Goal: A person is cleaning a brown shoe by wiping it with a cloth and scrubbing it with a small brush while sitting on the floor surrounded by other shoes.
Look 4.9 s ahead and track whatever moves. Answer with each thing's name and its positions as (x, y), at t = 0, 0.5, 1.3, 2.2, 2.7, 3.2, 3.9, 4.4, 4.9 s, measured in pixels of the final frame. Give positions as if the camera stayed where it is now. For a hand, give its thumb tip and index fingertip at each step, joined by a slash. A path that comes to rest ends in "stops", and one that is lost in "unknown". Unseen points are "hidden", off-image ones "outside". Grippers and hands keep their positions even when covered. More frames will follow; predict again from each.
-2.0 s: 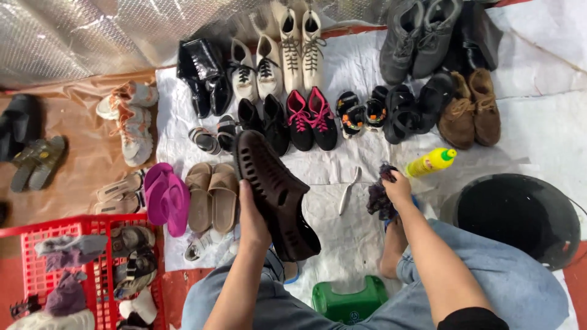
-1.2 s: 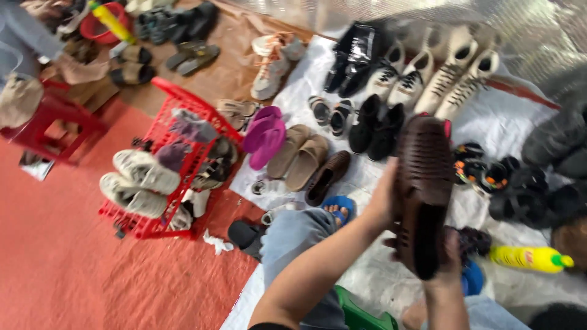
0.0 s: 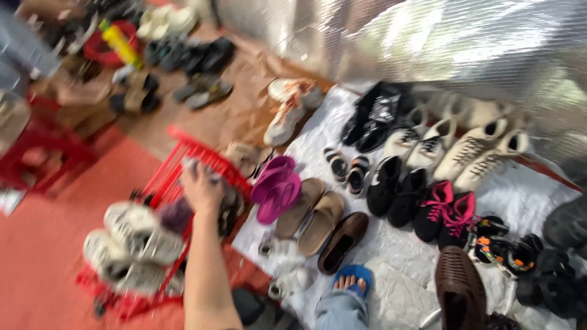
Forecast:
brown perforated shoe: (464, 299) (440, 291) (567, 306) (556, 319) outside (585, 306) outside (544, 294) (582, 276)
light grey and purple cloth: (197, 170) (211, 185) outside outside outside outside outside (558, 248) outside
left hand: (216, 180)/(200, 161) (209, 191)/(205, 181) outside (581, 266)/outside (555, 272)/outside outside outside (529, 255)/(547, 244) (566, 325)/outside

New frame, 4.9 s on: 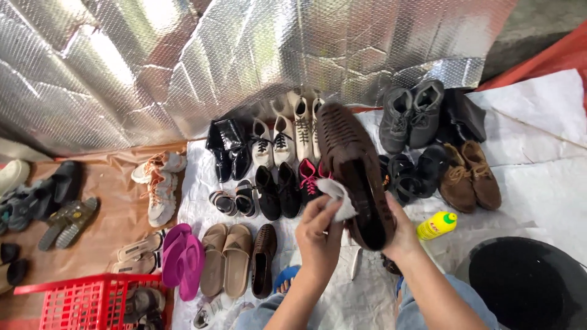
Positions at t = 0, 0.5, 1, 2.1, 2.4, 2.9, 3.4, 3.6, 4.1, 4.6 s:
brown perforated shoe: (354, 174) (326, 221) (360, 156) (390, 154) (363, 183) (372, 160) (400, 152) (380, 149) (385, 163) (339, 207)
light grey and purple cloth: (338, 198) (287, 171) (387, 203) (391, 220) (295, 184) (369, 210) (374, 214) (373, 195) (339, 212) (339, 190)
left hand: (335, 217)/(342, 203) (287, 195)/(289, 177) (373, 224)/(381, 211) (377, 242)/(388, 231) (295, 194)/(298, 178) (358, 237)/(371, 218) (363, 228)/(364, 219) (369, 220)/(375, 204) (325, 199)/(347, 217) (343, 214)/(347, 201)
right hand: (388, 194)/(361, 196) (345, 234)/(334, 216) (401, 200)/(388, 199) (422, 181)/(373, 186) (408, 197)/(355, 203) (397, 183)/(363, 181) (421, 181)/(387, 165) (404, 194)/(373, 197) (425, 193)/(396, 181) (371, 215)/(355, 208)

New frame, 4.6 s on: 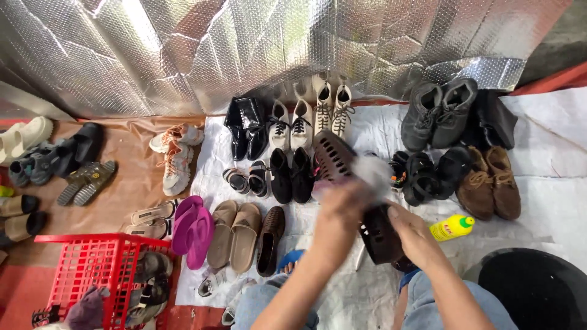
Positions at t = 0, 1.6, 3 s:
brown perforated shoe: (358, 197) (377, 184) (385, 190)
light grey and purple cloth: (362, 179) (333, 158) (151, 265)
left hand: (364, 203)/(369, 190) (319, 187)/(327, 171) (155, 261)/(141, 260)
right hand: (391, 208)/(373, 199) (413, 195)/(385, 194) (414, 197)/(378, 198)

